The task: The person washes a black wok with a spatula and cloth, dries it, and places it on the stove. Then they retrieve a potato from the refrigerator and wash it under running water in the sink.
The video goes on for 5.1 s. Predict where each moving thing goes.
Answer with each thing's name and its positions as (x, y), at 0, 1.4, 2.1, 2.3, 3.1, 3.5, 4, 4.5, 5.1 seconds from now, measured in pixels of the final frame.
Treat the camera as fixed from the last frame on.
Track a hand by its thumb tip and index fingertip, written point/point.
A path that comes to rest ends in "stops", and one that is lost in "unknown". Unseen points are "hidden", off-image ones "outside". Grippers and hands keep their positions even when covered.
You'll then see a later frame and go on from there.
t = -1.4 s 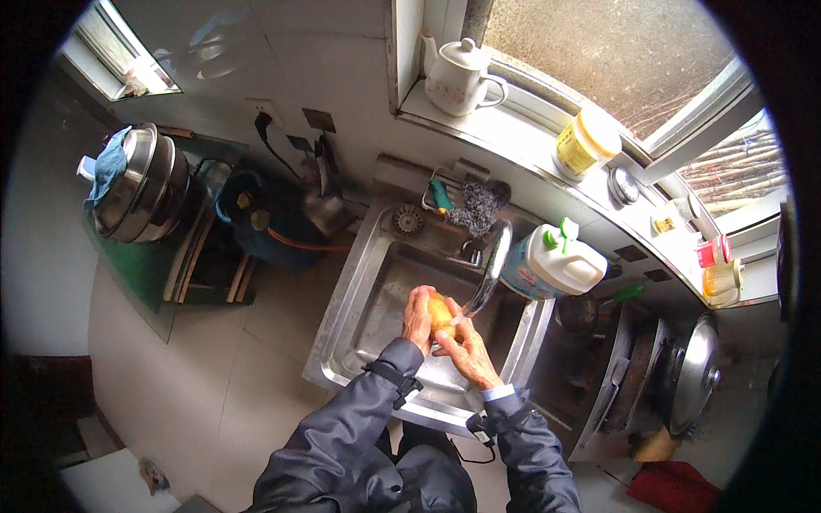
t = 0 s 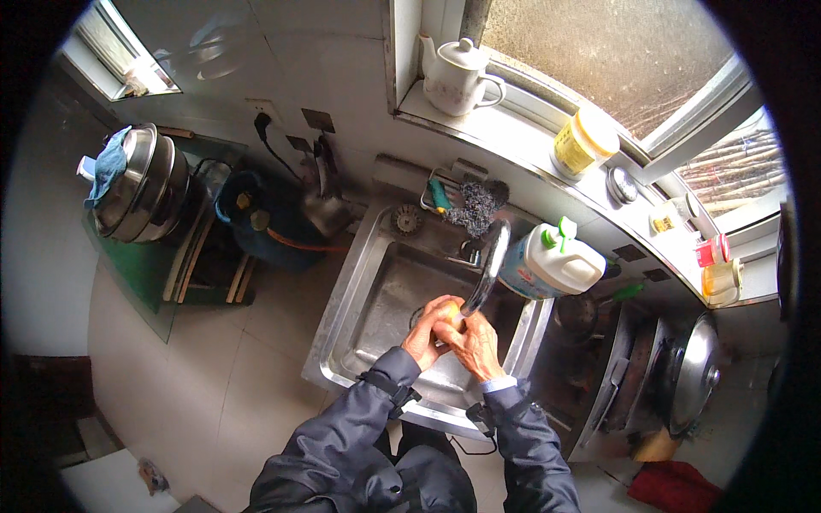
yellow potato: (450, 314) (444, 327) (455, 319) (457, 316) (454, 315) (446, 309) (459, 340) (446, 330) (438, 311)
steel wool scrubber: (476, 208) (476, 208) (476, 208) (476, 208) (488, 193) (496, 260) (476, 317) (455, 315) (450, 313)
left hand: (438, 305)/(451, 299) (433, 302)/(449, 309) (449, 303)/(455, 295) (442, 295)/(462, 297) (434, 298)/(447, 291) (429, 295)/(441, 288) (449, 319)/(453, 306) (439, 315)/(441, 296) (424, 303)/(448, 302)
right hand: (439, 328)/(453, 303) (450, 346)/(440, 324) (496, 328)/(490, 306) (510, 248)/(512, 227) (500, 200)/(495, 167) (527, 282)/(520, 255) (472, 318)/(473, 304) (452, 327)/(452, 317) (439, 325)/(440, 315)

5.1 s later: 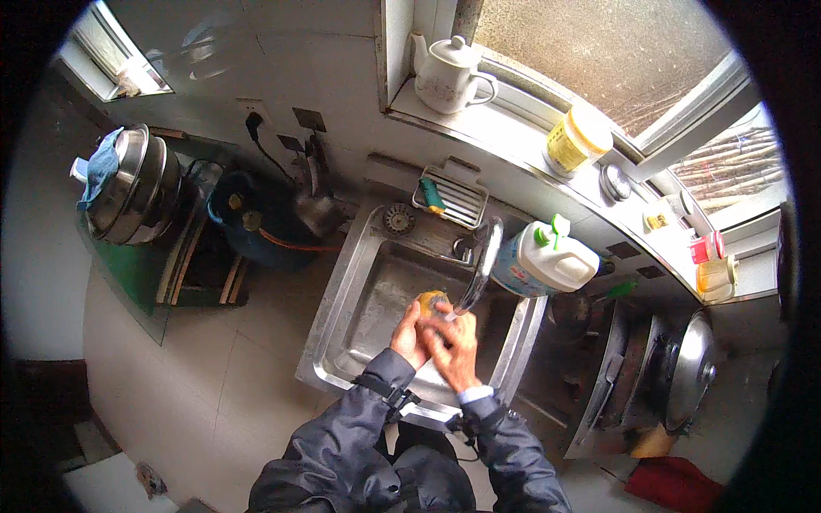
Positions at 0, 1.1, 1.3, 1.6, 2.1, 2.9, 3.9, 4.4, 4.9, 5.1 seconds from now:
yellow potato: (430, 309) (438, 329) (438, 313) (429, 314) (434, 318) (434, 322) (434, 325) (432, 329) (434, 312) (432, 321)
steel wool scrubber: (441, 312) (451, 297) (443, 306) (446, 324) (452, 299) (451, 306) (455, 309) (444, 301) (444, 323) (455, 300)
left hand: (415, 302)/(439, 300) (430, 307)/(436, 296) (419, 303)/(429, 293) (411, 297)/(437, 295) (420, 300)/(438, 295) (426, 300)/(445, 303) (422, 303)/(444, 302) (419, 302)/(442, 301) stops
right hand: (430, 324)/(431, 314) (450, 312)/(450, 303) (432, 322)/(432, 310) (440, 322)/(442, 307) (448, 310)/(450, 301) (447, 314)/(448, 304) (448, 324)/(450, 313) (438, 319)/(441, 306) (433, 333)/(436, 324) (447, 322)/(449, 312)

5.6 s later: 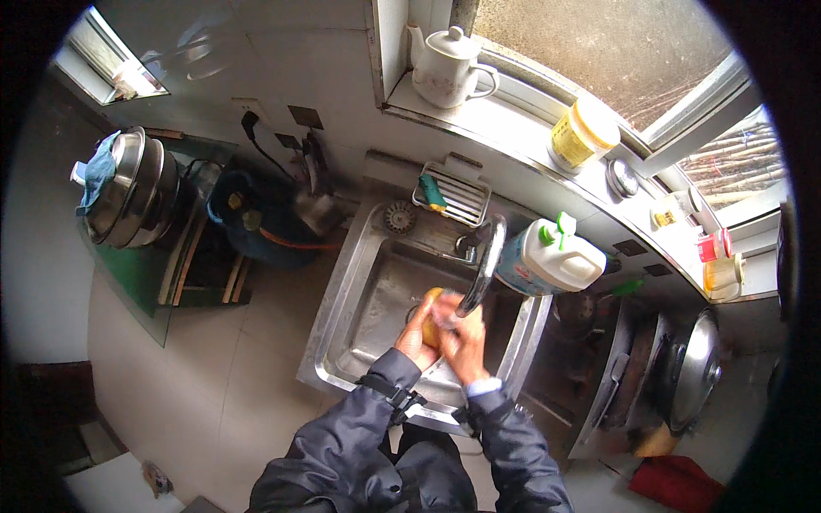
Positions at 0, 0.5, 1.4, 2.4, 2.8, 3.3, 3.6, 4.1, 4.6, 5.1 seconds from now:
yellow potato: (432, 317) (432, 304) (431, 317) (437, 322) (438, 320) (433, 329) (431, 337) (435, 315) stops
steel wool scrubber: (446, 308) (447, 313) (453, 313) (459, 313) (469, 338) (453, 312) (456, 321) (448, 309) (458, 304) (452, 314)
left hand: (417, 296)/(445, 299) (413, 293)/(440, 292) (413, 295)/(440, 297) (447, 324)/(442, 300) (441, 327)/(446, 299) (440, 330)/(442, 301) (432, 329)/(435, 307) (423, 306)/(437, 294) (415, 301)/(444, 300) (419, 298)/(451, 300)
right hand: (432, 326)/(437, 313) (438, 327)/(437, 320) (442, 319)/(444, 307) (451, 313)/(452, 302) (456, 327)/(457, 314) (448, 325)/(452, 313) (447, 332)/(447, 319) (438, 326)/(438, 316) (450, 320)/(449, 305) (441, 332)/(442, 319)

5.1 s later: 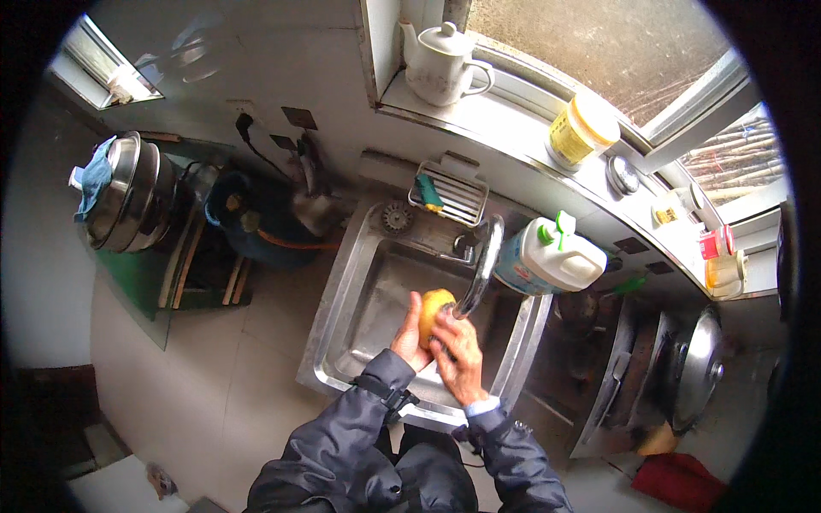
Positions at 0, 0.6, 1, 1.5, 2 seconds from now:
yellow potato: (434, 314) (432, 318) (437, 322) (445, 327) (438, 325)
steel wool scrubber: (449, 314) (450, 312) (455, 313) (480, 310) (454, 317)
left hand: (416, 297)/(448, 300) (413, 298)/(441, 299) (424, 301)/(438, 296) (431, 305)/(445, 298) (430, 308)/(436, 296)
right hand: (438, 332)/(438, 319) (446, 323)/(445, 309) (449, 318)/(447, 305) (460, 314)/(468, 303) (450, 330)/(446, 309)

